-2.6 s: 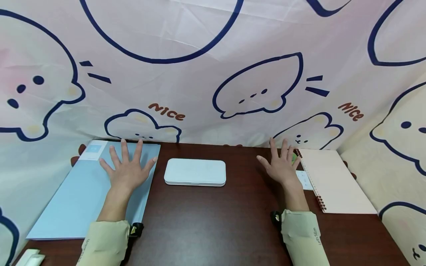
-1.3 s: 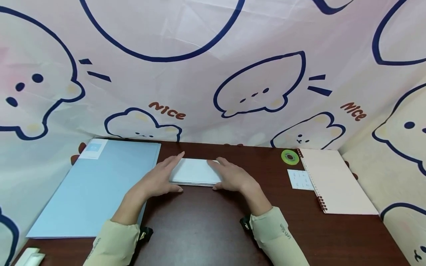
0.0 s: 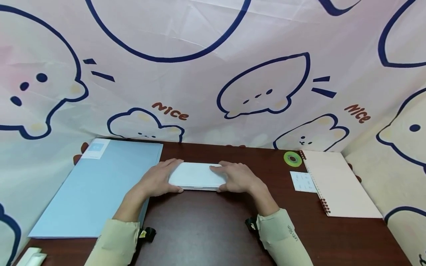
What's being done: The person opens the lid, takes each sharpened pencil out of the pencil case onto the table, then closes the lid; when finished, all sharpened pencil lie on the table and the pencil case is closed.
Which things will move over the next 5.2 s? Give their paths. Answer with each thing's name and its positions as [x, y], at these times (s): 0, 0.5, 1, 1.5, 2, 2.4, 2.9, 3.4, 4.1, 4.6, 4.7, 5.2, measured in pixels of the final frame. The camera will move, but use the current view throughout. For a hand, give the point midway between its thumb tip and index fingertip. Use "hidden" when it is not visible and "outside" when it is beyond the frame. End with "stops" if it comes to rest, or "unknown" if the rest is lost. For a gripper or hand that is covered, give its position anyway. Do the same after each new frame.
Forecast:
white pencil case: [197, 176] [198, 177] [198, 176] [199, 171] [200, 170] [200, 169] [200, 169] [200, 165] stops
left hand: [179, 174] [179, 174] [176, 170] stops
right hand: [209, 178] [210, 175] [213, 167] [223, 154] [225, 156] [228, 153] [228, 153] [224, 154] [222, 157] [219, 160] [219, 160] [216, 168]

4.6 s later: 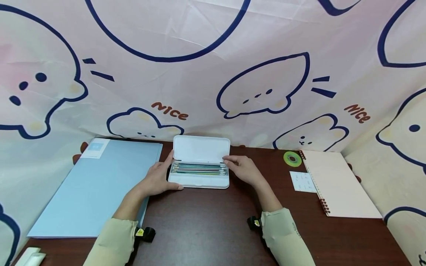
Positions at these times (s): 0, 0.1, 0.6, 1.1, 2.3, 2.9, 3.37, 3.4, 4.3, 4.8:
teal pencil: hidden hidden hidden [199, 171] [210, 166] [257, 157] [260, 167] [260, 167] [255, 167] [256, 166]
right hand: [219, 160] [219, 160] [216, 168] [215, 176] [228, 166] [269, 162] [272, 167] stops

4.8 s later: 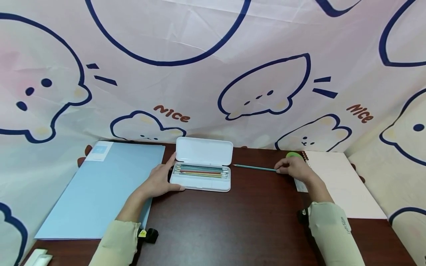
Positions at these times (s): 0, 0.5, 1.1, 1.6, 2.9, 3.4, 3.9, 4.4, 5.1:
teal pencil: hidden hidden hidden hidden [198, 165] [200, 165] [219, 161] [242, 161] [259, 161]
right hand: [272, 170] [272, 168] [272, 163] [249, 160] [214, 171] [219, 166] [237, 163] [256, 163] [274, 165]

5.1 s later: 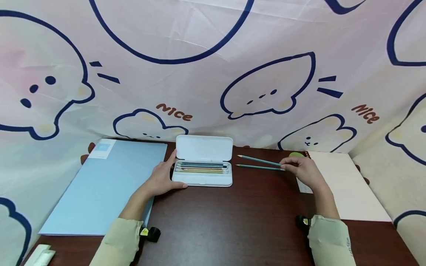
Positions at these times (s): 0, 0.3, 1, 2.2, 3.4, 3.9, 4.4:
right hand: [276, 165] [277, 166] [275, 171] [281, 169] [265, 164] [230, 163] [217, 172]

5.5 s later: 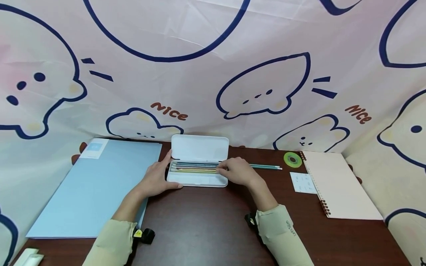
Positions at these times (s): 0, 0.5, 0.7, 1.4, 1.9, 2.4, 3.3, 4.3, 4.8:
teal pencil: [196, 173] [196, 173] [196, 173] [215, 167] [238, 167] [254, 166] [258, 170] stops
right hand: [212, 171] [213, 173] [214, 173] [231, 166] [253, 168] [268, 167] [273, 170] stops

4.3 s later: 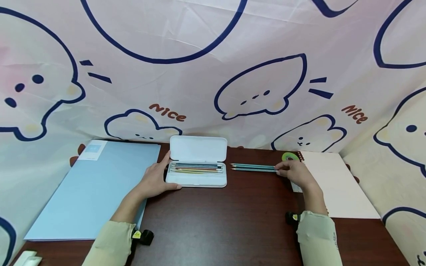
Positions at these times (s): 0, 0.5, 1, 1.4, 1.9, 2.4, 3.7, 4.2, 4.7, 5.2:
yellow pencil: [196, 171] [196, 171] [196, 171] [196, 171] [196, 171] [196, 171] [196, 172] [202, 169] [227, 160] [247, 161]
right hand: [272, 171] [273, 171] [273, 168] [270, 170] [260, 170] [241, 174] [210, 174] [216, 170] [238, 163] [258, 166]

